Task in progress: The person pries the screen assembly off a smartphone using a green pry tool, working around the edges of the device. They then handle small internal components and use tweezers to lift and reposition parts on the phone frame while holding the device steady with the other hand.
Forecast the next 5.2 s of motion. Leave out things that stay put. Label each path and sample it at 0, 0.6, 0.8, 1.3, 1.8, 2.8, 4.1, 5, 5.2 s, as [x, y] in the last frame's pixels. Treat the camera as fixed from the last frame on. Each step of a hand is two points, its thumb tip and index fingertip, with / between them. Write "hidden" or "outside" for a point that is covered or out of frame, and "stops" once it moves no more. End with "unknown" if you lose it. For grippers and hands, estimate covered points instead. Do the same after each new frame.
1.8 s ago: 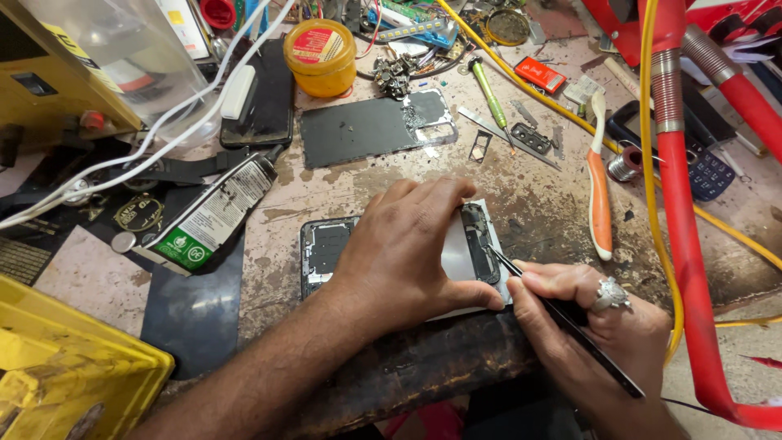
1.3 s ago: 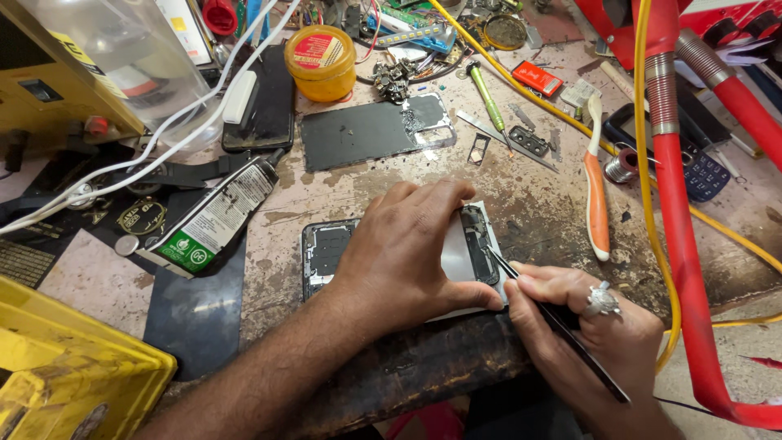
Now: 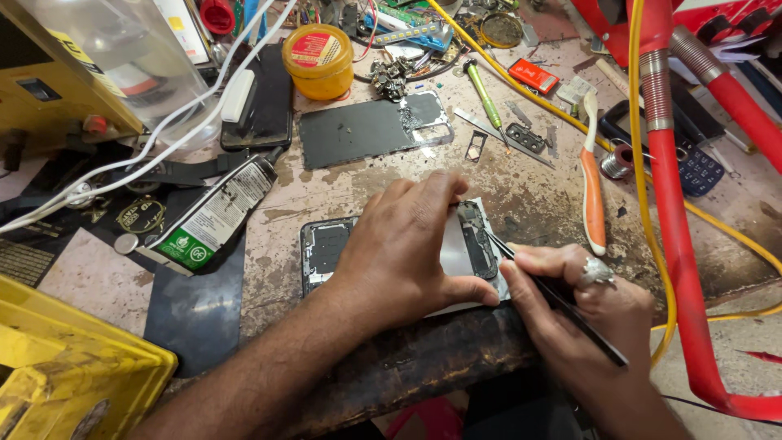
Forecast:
black tweezers: [557, 299] [584, 228] [512, 231] [495, 222] stops
thin silver blade tool: [503, 138] [503, 138] [503, 138] [477, 124] [524, 106] [548, 294] [539, 288] [533, 256] [537, 266]
opened smartphone: [398, 252] [391, 248] [380, 244] [383, 242] [382, 241] [391, 244] stops
left hand: [494, 304]/[463, 183] [481, 307]/[464, 194] [474, 292]/[441, 182] [456, 197]/[411, 151] [484, 251]/[441, 178] [480, 286]/[447, 182] stops
right hand: [515, 273]/[530, 262] [563, 241]/[569, 210] [503, 243]/[516, 210] [507, 126]/[504, 124] [527, 69]/[521, 53] [510, 273]/[515, 264] [499, 252]/[502, 246] [504, 245]/[502, 237] [502, 246]/[502, 243]

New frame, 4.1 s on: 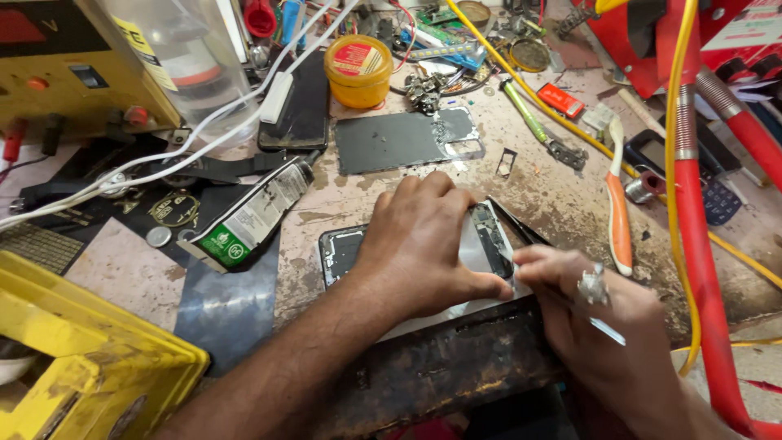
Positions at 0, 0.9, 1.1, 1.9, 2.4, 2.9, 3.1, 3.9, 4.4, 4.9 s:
thin silver blade tool: [574, 306] [564, 274] [570, 283] [568, 293] [578, 304] [567, 289] [548, 297] [544, 279] [550, 291] [549, 292]
right hand: [522, 268]/[527, 262] [525, 261]/[524, 253] [524, 262]/[526, 259] [526, 270]/[538, 272] [525, 273]/[533, 270] [521, 268]/[525, 260] [515, 269]/[520, 259] [511, 264]/[519, 248] [511, 252]/[521, 241] [509, 258]/[519, 245]

